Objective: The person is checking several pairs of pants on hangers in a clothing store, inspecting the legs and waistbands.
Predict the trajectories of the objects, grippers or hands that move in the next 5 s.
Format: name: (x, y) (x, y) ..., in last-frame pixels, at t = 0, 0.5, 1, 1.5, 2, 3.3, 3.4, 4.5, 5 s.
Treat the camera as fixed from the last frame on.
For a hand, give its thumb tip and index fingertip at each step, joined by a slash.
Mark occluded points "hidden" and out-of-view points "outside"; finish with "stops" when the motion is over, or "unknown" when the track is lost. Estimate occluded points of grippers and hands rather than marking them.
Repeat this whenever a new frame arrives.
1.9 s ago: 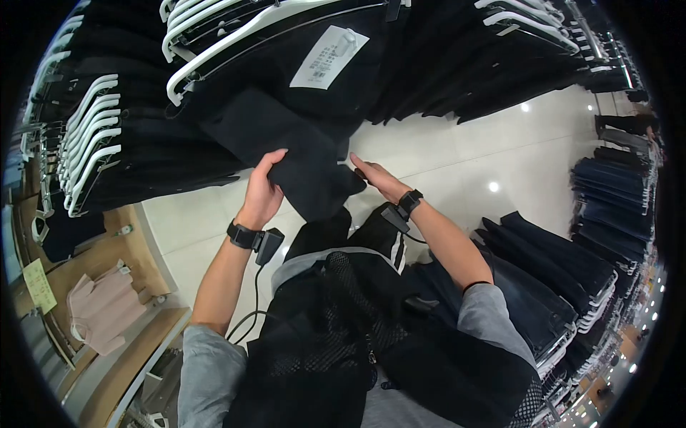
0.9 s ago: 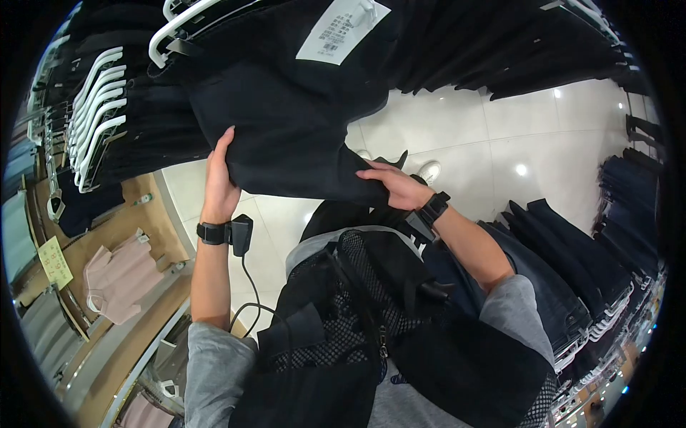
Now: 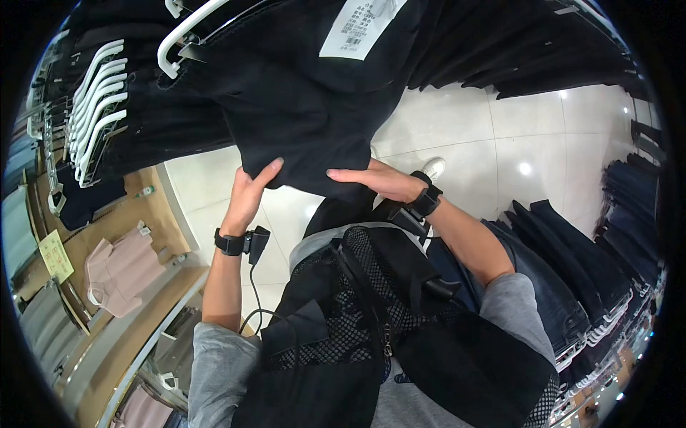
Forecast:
black pants with white tag on hanger: (305, 96) (296, 104) (298, 99) (289, 110) (304, 93) (315, 103) (311, 103) (289, 119) (289, 112)
left hand: (278, 160)/(281, 147) (237, 145)/(253, 136) (219, 189)/(239, 137) (198, 171)/(232, 136) (291, 208)/(297, 142) (221, 196)/(272, 131) (212, 201)/(262, 132) (256, 199)/(294, 177) (265, 180)/(318, 177)
right hand: (333, 168)/(327, 160) (362, 144)/(345, 146) (368, 208)/(340, 166) (402, 220)/(363, 141) (455, 188)/(394, 103) (468, 186)/(420, 110) (456, 183)/(416, 112) (383, 196)/(371, 165) (368, 169)/(358, 162)

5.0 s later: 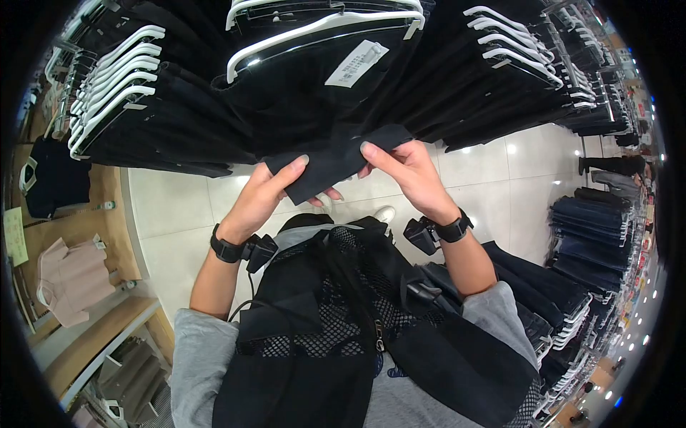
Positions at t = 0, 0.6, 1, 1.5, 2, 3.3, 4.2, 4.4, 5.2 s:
black pants with white tag on hanger: (324, 112) (315, 104) (313, 109) (314, 119) (318, 127) (314, 108) (310, 113) (313, 113) (315, 116)
left hand: (300, 151)/(327, 163) (342, 192)/(327, 135) (316, 171)/(321, 161) (299, 164)/(305, 166) (276, 151)/(297, 172) (305, 160)/(313, 159) (259, 147)/(278, 148) (259, 151)/(277, 154) (304, 155)/(321, 177)
right hand: (369, 150)/(358, 152) (310, 139)/(342, 171) (319, 154)/(360, 190) (343, 161)/(345, 167) (368, 142)/(361, 155) (320, 159)/(328, 143) (363, 151)/(361, 150) (373, 136)/(367, 142) (346, 129)/(366, 164)

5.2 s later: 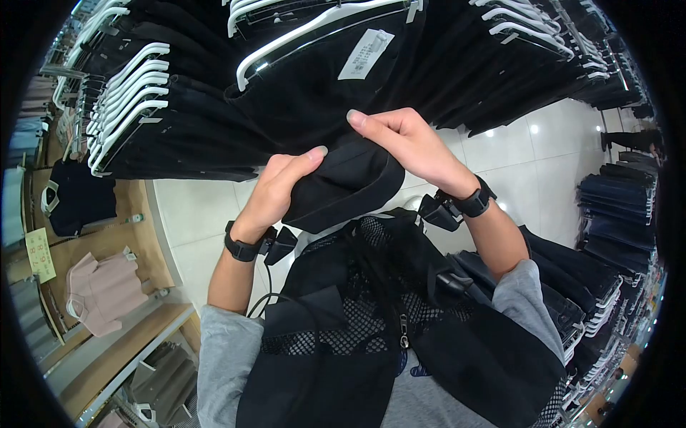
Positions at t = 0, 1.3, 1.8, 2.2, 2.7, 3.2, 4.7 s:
black pants with white tag on hanger: (322, 107) (315, 103) (319, 105) (320, 104) (320, 101) (322, 94) (341, 73)
left hand: (315, 147)/(336, 168) (314, 133)/(341, 144) (292, 125)/(323, 136) (273, 119)/(307, 124) (273, 114)/(270, 152) (342, 150)/(338, 145) (310, 35)/(299, 14)
right hand: (354, 116)/(380, 151) (333, 157)/(339, 144) (356, 132)/(366, 121) (372, 156)/(367, 129) (382, 138)/(372, 135) (363, 179)/(352, 168) (452, 281)/(455, 263)

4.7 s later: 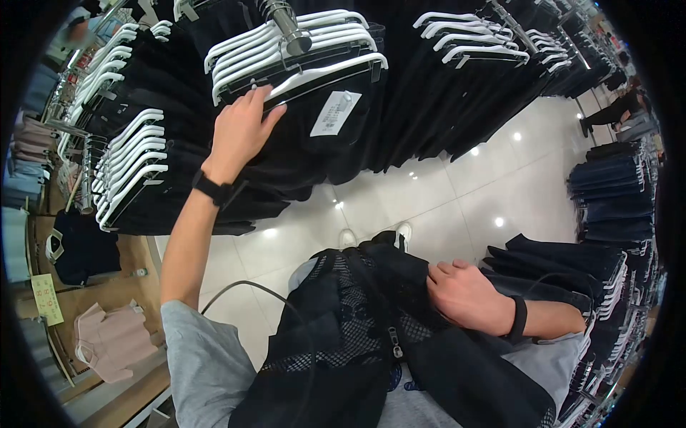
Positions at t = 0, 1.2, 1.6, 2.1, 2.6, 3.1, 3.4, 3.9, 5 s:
black pants with white tag on hanger: (311, 134) (309, 129) (317, 133) (316, 141) (307, 148) (306, 146) (303, 136) (304, 126) (359, 168)
black handheld barcode scanner: hidden (425, 183) (399, 179) (396, 195) (461, 327) (451, 339) (447, 333) (474, 324) (459, 334)
left hand: (280, 103)/(269, 85) (253, 74)/(244, 82) (243, 59)/(242, 84) (246, 66)/(245, 87) (265, 111)/(255, 120) (268, 104)/(258, 111) (273, 93)/(261, 101) (277, 89)/(263, 98) (345, 152)/(334, 153)
right hand: (434, 299)/(434, 283) (408, 210)/(403, 199) (381, 206)/(378, 206) (386, 224)/(385, 219) (467, 346)/(455, 341) (476, 339)/(454, 316) (474, 333)/(457, 304) (493, 322)/(457, 307) (359, 152)/(362, 142)

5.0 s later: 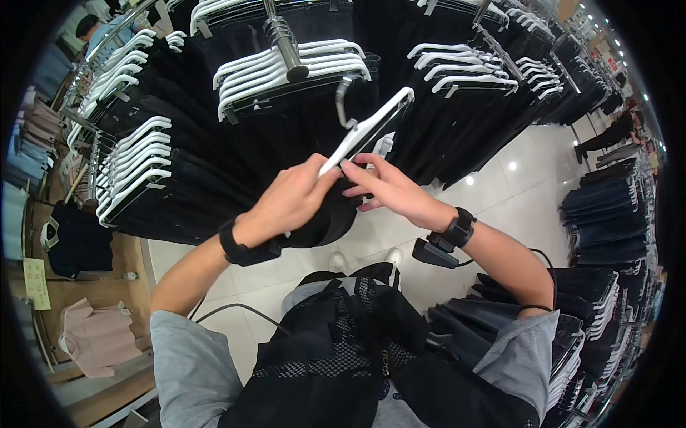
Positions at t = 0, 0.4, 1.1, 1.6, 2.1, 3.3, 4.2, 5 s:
black pants with white tag on hanger: (345, 187) (369, 197) (353, 194) (309, 151) (307, 132) (320, 133) stops
black pants on white hanger: (463, 126) (463, 126) (463, 126) (463, 126) (463, 126) (499, 110) (521, 100) (507, 82)
black pants on white hanger: (465, 73) (465, 73) (465, 73) (465, 73) (465, 73) (465, 73) (461, 92) (469, 89)
left hand: (333, 171)/(324, 172) (382, 237)/(378, 195) (296, 161)/(291, 163) (257, 108)/(253, 119) (257, 104)/(248, 106) (399, 156)/(397, 157) (442, 82)/(438, 69) (446, 93)/(446, 90)
right hand: (345, 172)/(351, 165) (370, 177)/(369, 179) (379, 149)/(374, 139) (322, 85)/(325, 78) (348, 88)/(343, 72) (459, 93)/(456, 76) (489, 112)/(485, 97) (475, 100)/(467, 70)

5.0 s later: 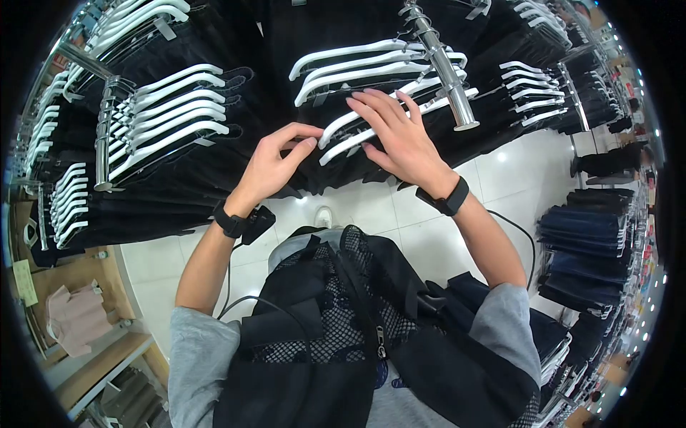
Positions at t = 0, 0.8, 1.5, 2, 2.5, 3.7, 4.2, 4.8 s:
black pants on white hanger: (397, 150) (399, 179) (406, 153) (419, 145) (430, 153) (429, 150) (443, 150) (436, 152)
black pants on white hanger: (381, 118) (386, 165) (399, 122) (410, 115) (421, 126) (427, 124) (436, 131) (433, 134)
black pants on white hanger: (354, 86) (354, 86) (354, 86) (354, 86) (354, 86) (413, 105) (399, 120) (387, 124)
black pants on white hanger: (354, 66) (354, 66) (354, 66) (354, 66) (354, 66) (354, 66) (354, 66) (370, 90)
left hand: (313, 141)/(321, 132) (296, 86)/(304, 67) (342, 128)/(340, 104) (354, 123)/(341, 98) (429, 138)/(413, 127) (427, 127)/(407, 100) (436, 134)/(433, 87) (436, 137)/(433, 100)
right hand: (374, 145)/(356, 99) (392, 181)/(378, 152) (362, 149)/(353, 109) (472, 151)/(492, 109) (471, 149)/(478, 136) (484, 116)/(474, 106) (490, 144)/(473, 129) (490, 101)/(487, 82)

